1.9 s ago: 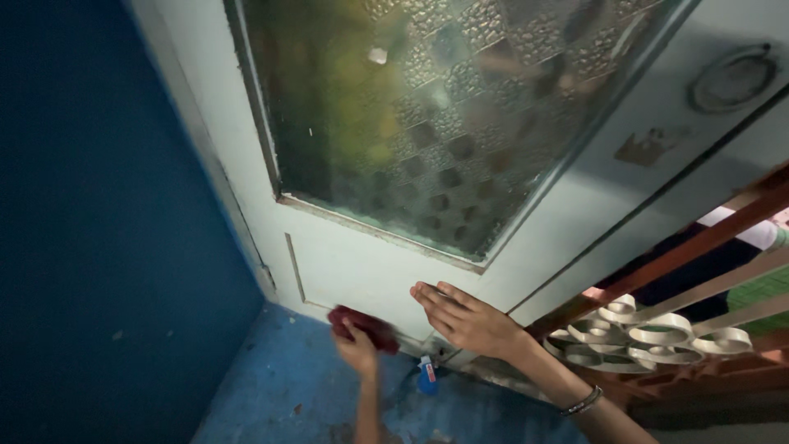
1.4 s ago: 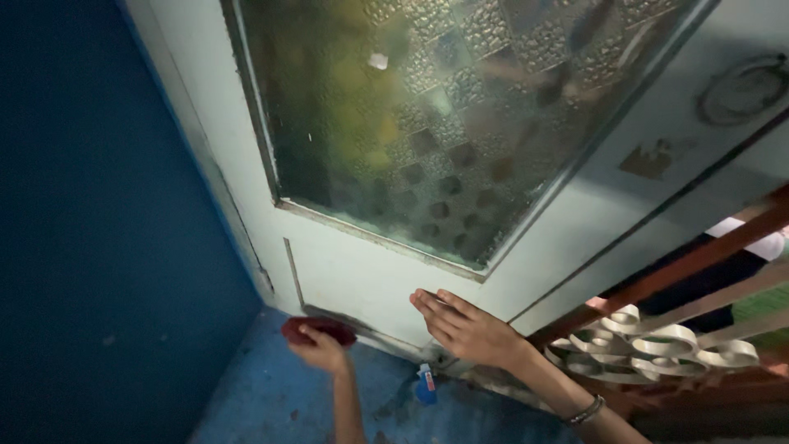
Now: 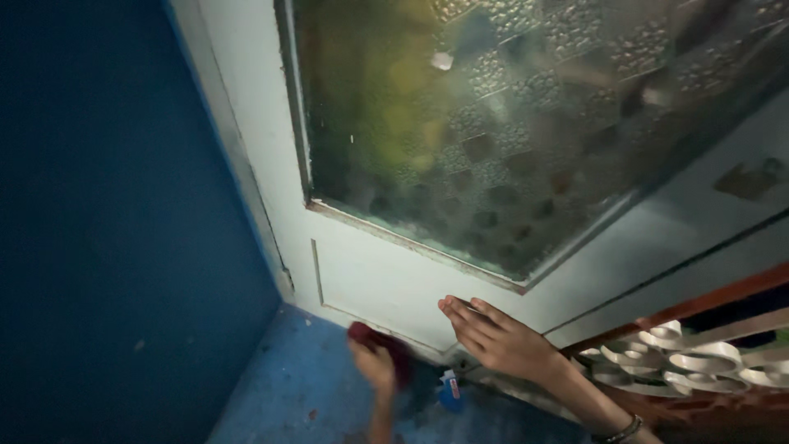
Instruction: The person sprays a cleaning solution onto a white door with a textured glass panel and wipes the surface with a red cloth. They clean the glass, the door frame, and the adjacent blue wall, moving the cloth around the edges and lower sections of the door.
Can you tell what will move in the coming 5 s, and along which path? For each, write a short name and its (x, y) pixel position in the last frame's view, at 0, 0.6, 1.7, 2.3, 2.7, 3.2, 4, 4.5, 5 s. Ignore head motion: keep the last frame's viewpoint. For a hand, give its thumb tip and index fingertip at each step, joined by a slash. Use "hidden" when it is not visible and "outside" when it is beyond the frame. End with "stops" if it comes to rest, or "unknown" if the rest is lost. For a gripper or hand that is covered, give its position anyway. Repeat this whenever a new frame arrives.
dark red cloth: (382, 350) (365, 336) (315, 317) (415, 360) (435, 366) (445, 367) (444, 354) (458, 376) (477, 396)
clear spray bottle with blue liquid: (450, 392) (450, 392) (450, 392) (450, 392) (475, 439) outside stops
left hand: (373, 340)/(348, 329) (366, 338)/(345, 325) (325, 318)/(302, 307) (414, 360)/(393, 341) (436, 371)/(427, 351) (452, 367)/(436, 354) (470, 384)/(459, 357) (465, 397)/(461, 366) (457, 393)/(464, 363)
right hand: (470, 334)/(452, 310) (469, 338)/(453, 313) (471, 336)/(452, 309) (469, 332)/(459, 314) (468, 337)/(461, 319) (470, 340)/(465, 323) (499, 368)/(483, 349) (490, 429)/(498, 394) (493, 388)/(498, 378)

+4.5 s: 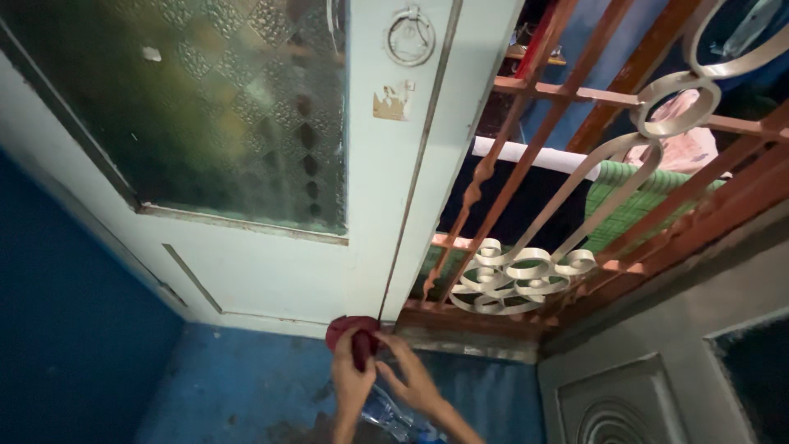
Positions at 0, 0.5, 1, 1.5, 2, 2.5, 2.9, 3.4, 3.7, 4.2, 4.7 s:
dark red cloth: (355, 338) (364, 345) (362, 332) (362, 343) (358, 344) (372, 316) (374, 288) (377, 322) (375, 287) (389, 301) (381, 316)
left hand: (366, 354)/(355, 327) (345, 347)/(347, 321) (368, 299)/(369, 249) (373, 297)/(371, 252) (372, 294)/(371, 253) (351, 279)/(368, 250) (343, 283)/(362, 249) stops
right hand: (380, 368)/(381, 337) (377, 333)/(380, 324) (355, 344)/(366, 317) (367, 344)/(366, 333) (368, 350)/(361, 333) (367, 330)/(355, 311) (374, 299)/(364, 280) (363, 347)/(349, 331) (364, 301)/(353, 284) (375, 320)/(361, 307) (378, 335)/(362, 322)

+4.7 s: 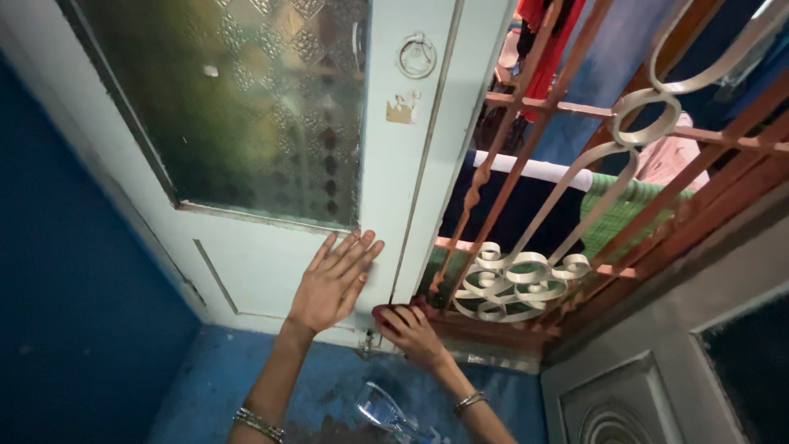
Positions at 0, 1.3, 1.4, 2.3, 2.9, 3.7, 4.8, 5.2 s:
dark red cloth: (396, 317) (395, 290) (387, 307) (397, 288) (401, 230) (414, 276) (390, 329) (350, 394)
white door with textured glass panel: (286, 150) (286, 150) (286, 150) (286, 150) (286, 150) (269, 143) (240, 182) (187, 221)
left hand: (363, 275)/(380, 242) (363, 272)/(373, 238) (361, 273)/(373, 238) (358, 273)/(369, 241) (358, 274)/(363, 243) (415, 213)/(341, 183) (384, 283)/(322, 251) (310, 371)/(239, 326)
right hand: (393, 336)/(378, 323) (379, 308)/(365, 293) (382, 326)/(364, 311) (392, 311)/(371, 296) (393, 244)/(373, 227) (402, 284)/(395, 272) (399, 315)/(390, 306) (357, 381)/(341, 374)

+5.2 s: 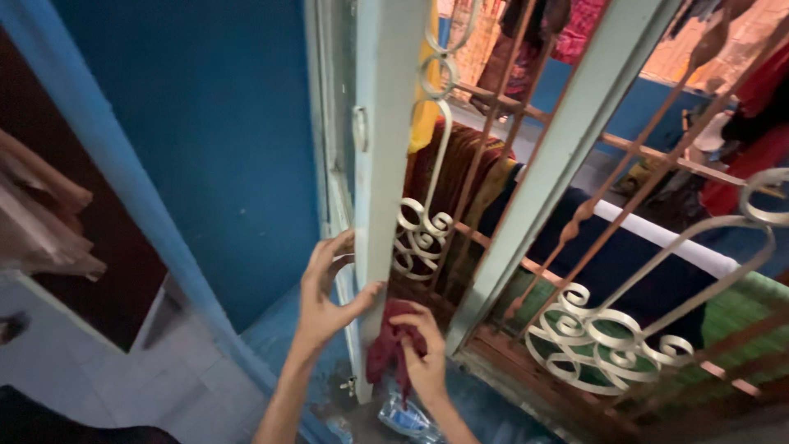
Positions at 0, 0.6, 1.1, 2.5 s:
dark red cloth: (394, 343) (302, 372) (252, 357) (194, 347)
white door with textured glass panel: (357, 160) (266, 189) (225, 193) (183, 201)
left hand: (379, 284)/(355, 230) (235, 293)/(228, 282) (131, 314)/(128, 311) (53, 323)/(63, 328)
right hand: (404, 338)/(396, 323) (310, 367)/(300, 351) (267, 342)/(265, 322) (167, 376)/(155, 364)

